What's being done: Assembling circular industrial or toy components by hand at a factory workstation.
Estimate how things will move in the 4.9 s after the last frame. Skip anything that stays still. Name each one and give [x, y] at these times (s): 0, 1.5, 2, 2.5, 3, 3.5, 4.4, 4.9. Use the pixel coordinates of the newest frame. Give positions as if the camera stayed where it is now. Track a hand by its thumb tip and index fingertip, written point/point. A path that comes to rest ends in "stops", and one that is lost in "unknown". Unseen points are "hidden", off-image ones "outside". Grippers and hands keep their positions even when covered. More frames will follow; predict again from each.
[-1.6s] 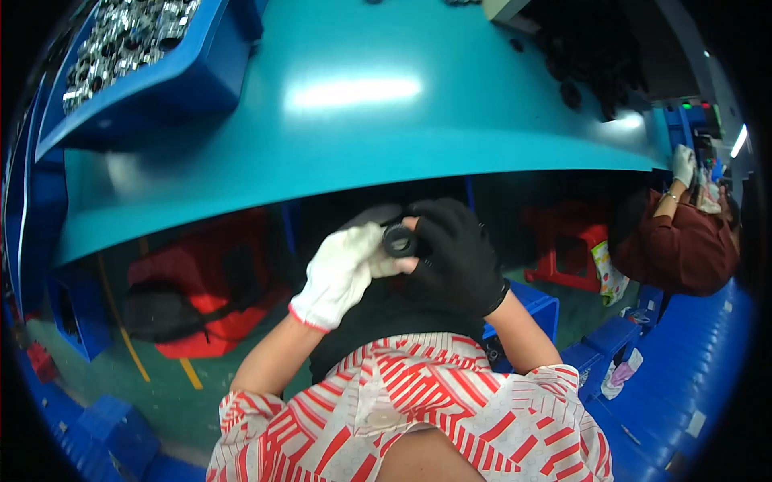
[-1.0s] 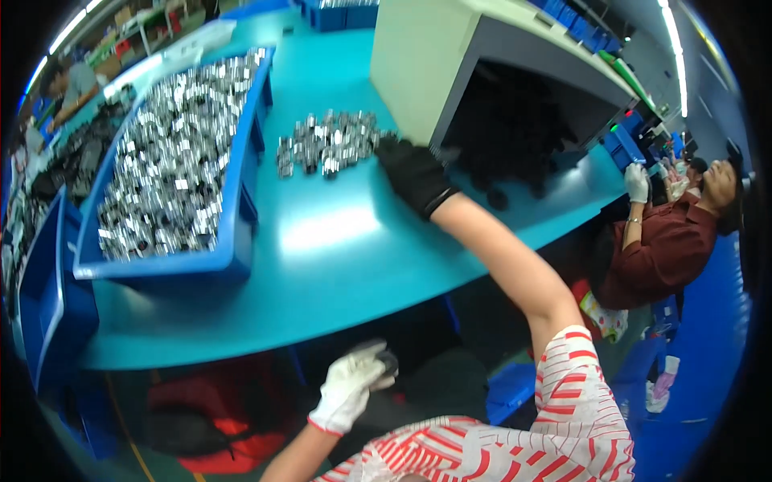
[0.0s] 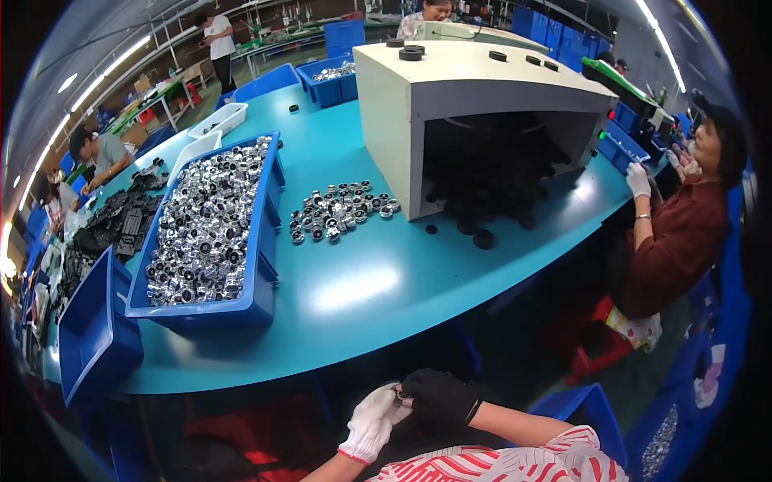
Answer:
black rubber toy tire: [402, 393] hidden hidden [399, 389] [407, 388] [397, 384] [386, 387] [391, 390]
left hand: [394, 394]/[402, 384] [409, 406]/[410, 391] [409, 409]/[414, 391] [406, 393]/[406, 398] [414, 390]/[408, 374] [397, 383]/[399, 374] [386, 387]/[387, 376] [399, 391]/[394, 379]
right hand: [410, 403]/[402, 391] [405, 414]/[402, 399] [402, 417]/[400, 402] [406, 400]/[409, 393] [416, 395]/[424, 395] [407, 394]/[419, 397] [399, 395]/[405, 394] [402, 400]/[412, 402]

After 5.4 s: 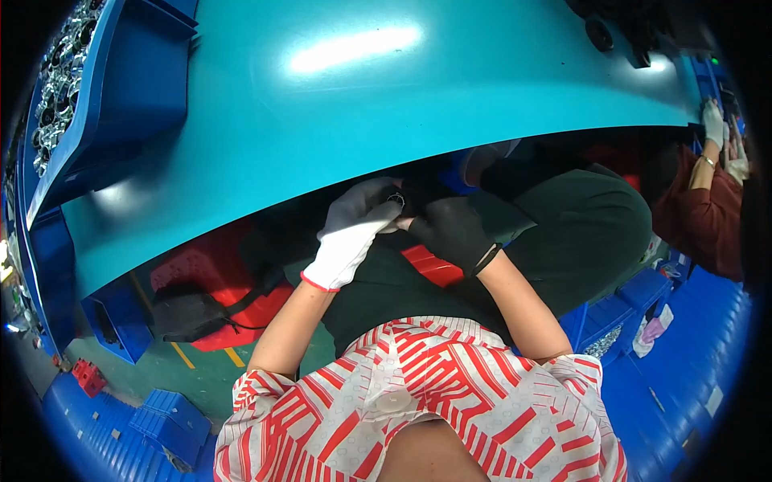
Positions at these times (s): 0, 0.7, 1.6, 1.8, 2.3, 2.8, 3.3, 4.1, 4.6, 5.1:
black rubber toy tire: [394, 200] [391, 205] [395, 214] [400, 208] [399, 210] [399, 216] [402, 217] [413, 222] stops
chrome wheel hub: [397, 201] hidden [399, 216] [403, 210] [402, 214] [401, 219] [402, 218] [416, 225] [409, 224] [406, 221]
left hand: [396, 203]/[394, 180] [399, 210]/[393, 180] [406, 217]/[396, 173] [412, 215]/[400, 172] [410, 218]/[400, 176] [408, 227]/[390, 178] [406, 222]/[393, 182] [425, 249]/[416, 211] [417, 246]/[400, 200] [394, 227]/[393, 194]
right hand: [405, 221]/[418, 215] [399, 231]/[414, 221] [402, 235]/[412, 221] [405, 230]/[413, 210] [401, 236]/[419, 222] [413, 217]/[419, 226] [415, 228]/[419, 216] [439, 199]/[396, 218] [427, 202]/[400, 224] [411, 238]/[419, 203]

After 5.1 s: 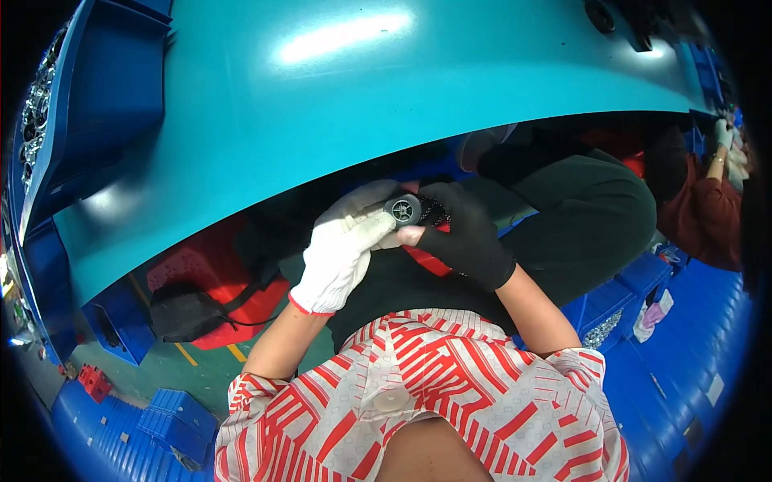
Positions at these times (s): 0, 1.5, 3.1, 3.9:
black rubber toy tire: hidden hidden [435, 217] [416, 214]
left hand: [388, 218]/[387, 183] [363, 195]/[351, 162] [412, 214]/[422, 181] [402, 213]/[419, 180]
right hand: [408, 229]/[415, 191] [408, 218]/[436, 193] [442, 248]/[456, 172] outside

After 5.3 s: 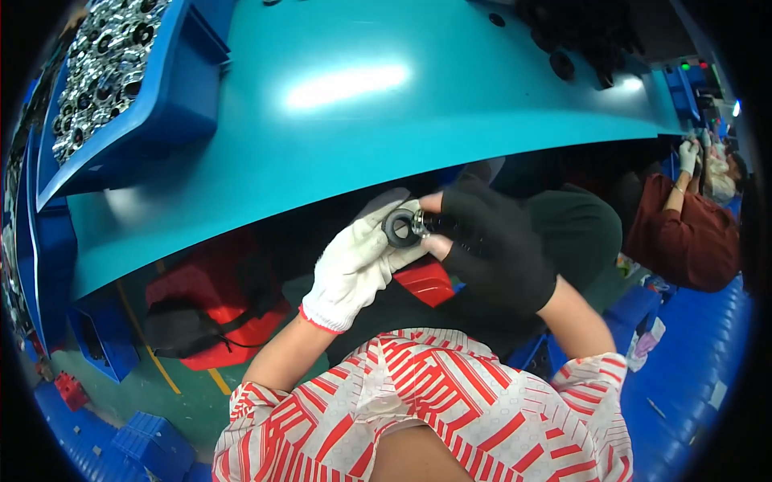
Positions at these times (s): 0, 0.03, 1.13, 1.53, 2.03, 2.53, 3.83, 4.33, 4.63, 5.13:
black rubber toy tire: [402, 228] [404, 231] [399, 249] [404, 247] [406, 249] [402, 243] [403, 250] [399, 246] [396, 249] [404, 253]
chrome wheel hub: [420, 224] [420, 230] [406, 254] [406, 254] [405, 251] hidden [403, 250] [399, 247] [399, 251] [405, 254]
left hand: [385, 230]/[408, 200] [389, 232]/[410, 201] [416, 264]/[389, 208] [416, 260]/[402, 220] [413, 256]/[408, 228] [405, 248]/[407, 236] [405, 250]/[403, 224] [408, 252]/[406, 227] [406, 255]/[403, 240] [412, 257]/[406, 258]
right hand: [435, 231]/[430, 196] [437, 242]/[433, 209] [417, 259]/[411, 236] [417, 256]/[414, 235] [412, 259]/[411, 235] [411, 253]/[411, 227] [409, 265]/[408, 234] [406, 261]/[406, 231] [410, 265]/[408, 236] [411, 268]/[407, 236]

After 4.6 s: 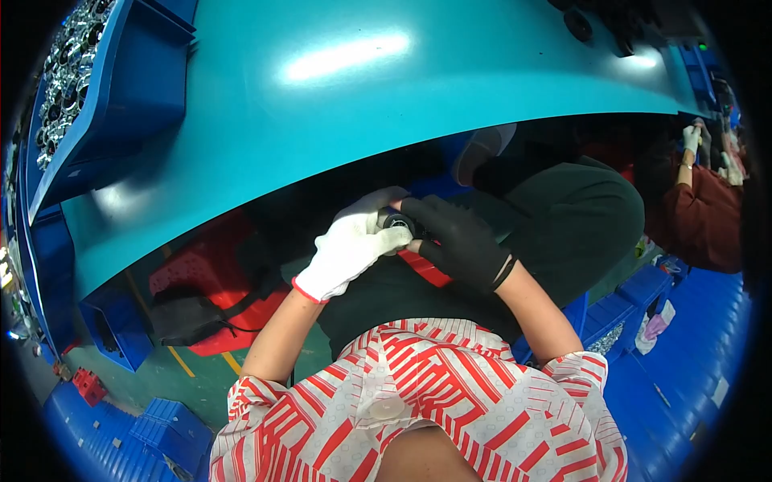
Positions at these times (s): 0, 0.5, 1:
left hand: [407, 231]/[404, 214] [413, 233]/[408, 234] [415, 236]/[408, 236]

